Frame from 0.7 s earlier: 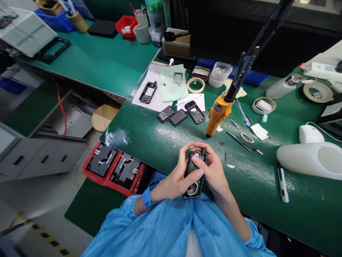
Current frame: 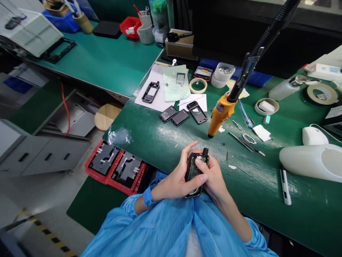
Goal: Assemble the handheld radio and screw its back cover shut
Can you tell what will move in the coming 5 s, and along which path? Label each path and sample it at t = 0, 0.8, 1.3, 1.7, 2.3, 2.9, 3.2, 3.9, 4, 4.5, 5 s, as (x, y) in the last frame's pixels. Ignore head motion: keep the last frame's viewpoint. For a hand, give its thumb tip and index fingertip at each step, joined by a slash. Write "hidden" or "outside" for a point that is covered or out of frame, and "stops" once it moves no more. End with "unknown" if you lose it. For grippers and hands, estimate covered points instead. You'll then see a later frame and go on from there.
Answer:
open black handheld radio with green circuit board: (196, 173) (197, 172) (197, 173) (196, 175) (198, 174) (195, 174) (192, 171) (191, 161) (190, 159) stops
metal tweezers: (241, 142) (241, 142) (241, 142) (241, 142) (241, 142) (241, 142) (239, 141) (242, 148) (233, 165) (212, 163) (210, 171)
left hand: (208, 176)/(198, 141) (209, 179)/(200, 142) (210, 181)/(200, 143) (208, 182)/(202, 145) (209, 181)/(204, 147) (199, 162)/(204, 147) (190, 145)/(204, 145) (184, 145)/(197, 148) (183, 144)/(196, 148) (187, 146)/(196, 137) (204, 174)/(194, 136)
right hand: (194, 157)/(187, 157) (196, 158)/(189, 158) (193, 160)/(190, 160) (191, 160)/(193, 162) (193, 160)/(193, 161) (222, 150)/(222, 144) (239, 141)/(240, 141) (244, 150)/(240, 150) (224, 162)/(229, 161) (194, 171)/(208, 174) (208, 168)/(214, 176)

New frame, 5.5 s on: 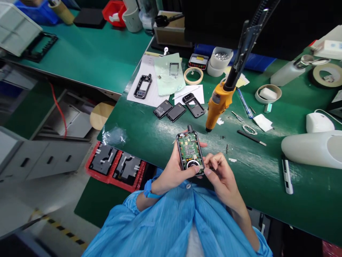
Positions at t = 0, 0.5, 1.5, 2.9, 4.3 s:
open black handheld radio with green circuit board: (190, 152) (189, 152) (189, 152) (189, 151) (194, 174)
metal tweezers: (207, 168) (201, 168) (190, 170) (199, 160) hidden
left hand: (207, 165)/(193, 134) (208, 164)/(192, 143) (207, 170)/(187, 127) (201, 165)/(183, 127) (185, 153)/(200, 137)
right hand: (206, 166)/(214, 171) (203, 166)/(213, 172) (203, 165)/(213, 171) (208, 159)/(218, 171) (212, 166)/(219, 163)

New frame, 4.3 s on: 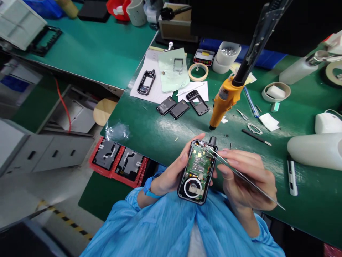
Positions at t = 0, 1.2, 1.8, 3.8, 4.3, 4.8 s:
open black handheld radio with green circuit board: (198, 172) (199, 176) (197, 175) (201, 187) (203, 202) (200, 178)
metal tweezers: (244, 177) (252, 170) (245, 179) (278, 241) (255, 181) (253, 177)
left hand: (189, 150)/(204, 135) (196, 164)/(209, 146) (195, 157)/(208, 145) (195, 187)/(202, 177) (199, 201)/(204, 192) (198, 177)/(208, 167)
right hand: (217, 164)/(224, 161) (221, 155)/(226, 158) (216, 160)/(221, 162) outside/(267, 241) (281, 185)/(263, 197) (268, 170)/(251, 195)

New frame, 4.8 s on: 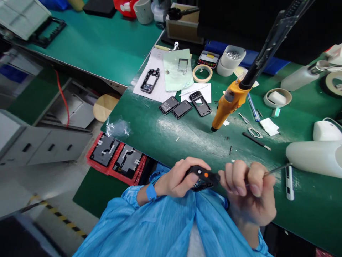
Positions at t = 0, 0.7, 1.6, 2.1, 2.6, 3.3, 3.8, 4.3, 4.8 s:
open black handheld radio with green circuit board: (202, 178) (193, 151) (192, 151) (198, 153) stops
metal tweezers: (255, 179) (219, 154) (216, 153) (197, 158) (201, 161) (200, 156) (198, 156) (204, 157) (209, 159)
left hand: (200, 177)/(209, 167) (200, 162)/(199, 132) (192, 163)/(188, 142) (187, 159)/(190, 146) (187, 155)/(191, 155) (186, 151)/(187, 152) (188, 151)/(187, 151) (187, 148)/(189, 151) (183, 144)/(186, 142)
right hand: (272, 173)/(252, 196) (217, 154)/(211, 151) (214, 155)/(210, 155) (203, 163)/(198, 160) (201, 163)/(198, 159) (201, 160)/(197, 158) (200, 160)/(198, 159) (201, 160)/(198, 159) (204, 162)/(202, 157)

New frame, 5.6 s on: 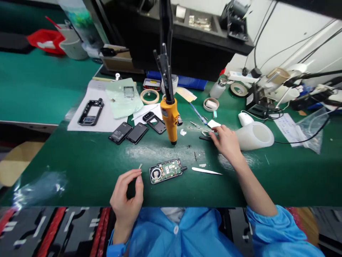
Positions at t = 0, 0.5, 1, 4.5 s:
small coil of solder wire: (206, 133) (206, 141) (187, 176) (150, 184)
left hand: (137, 176)/(141, 176) (160, 182)/(165, 180) (181, 166)/(194, 173) (151, 180)/(154, 182)
right hand: (209, 133)/(210, 133) (209, 141)/(209, 147) (190, 178)/(191, 175) unknown

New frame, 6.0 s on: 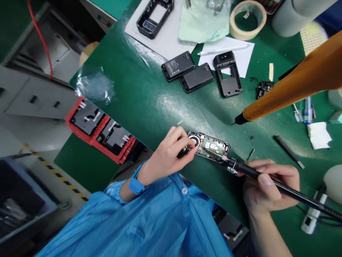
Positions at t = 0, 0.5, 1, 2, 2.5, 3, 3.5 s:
black soldering iron: (270, 182) (266, 178) (263, 176) (261, 176) (265, 177) (262, 173) (261, 174)
right hand: (257, 167)/(260, 174) (253, 167)/(257, 171) (251, 167)/(256, 170) (252, 168)/(254, 169) (260, 170)/(260, 174) (254, 168)/(256, 170) (255, 167)/(258, 172)

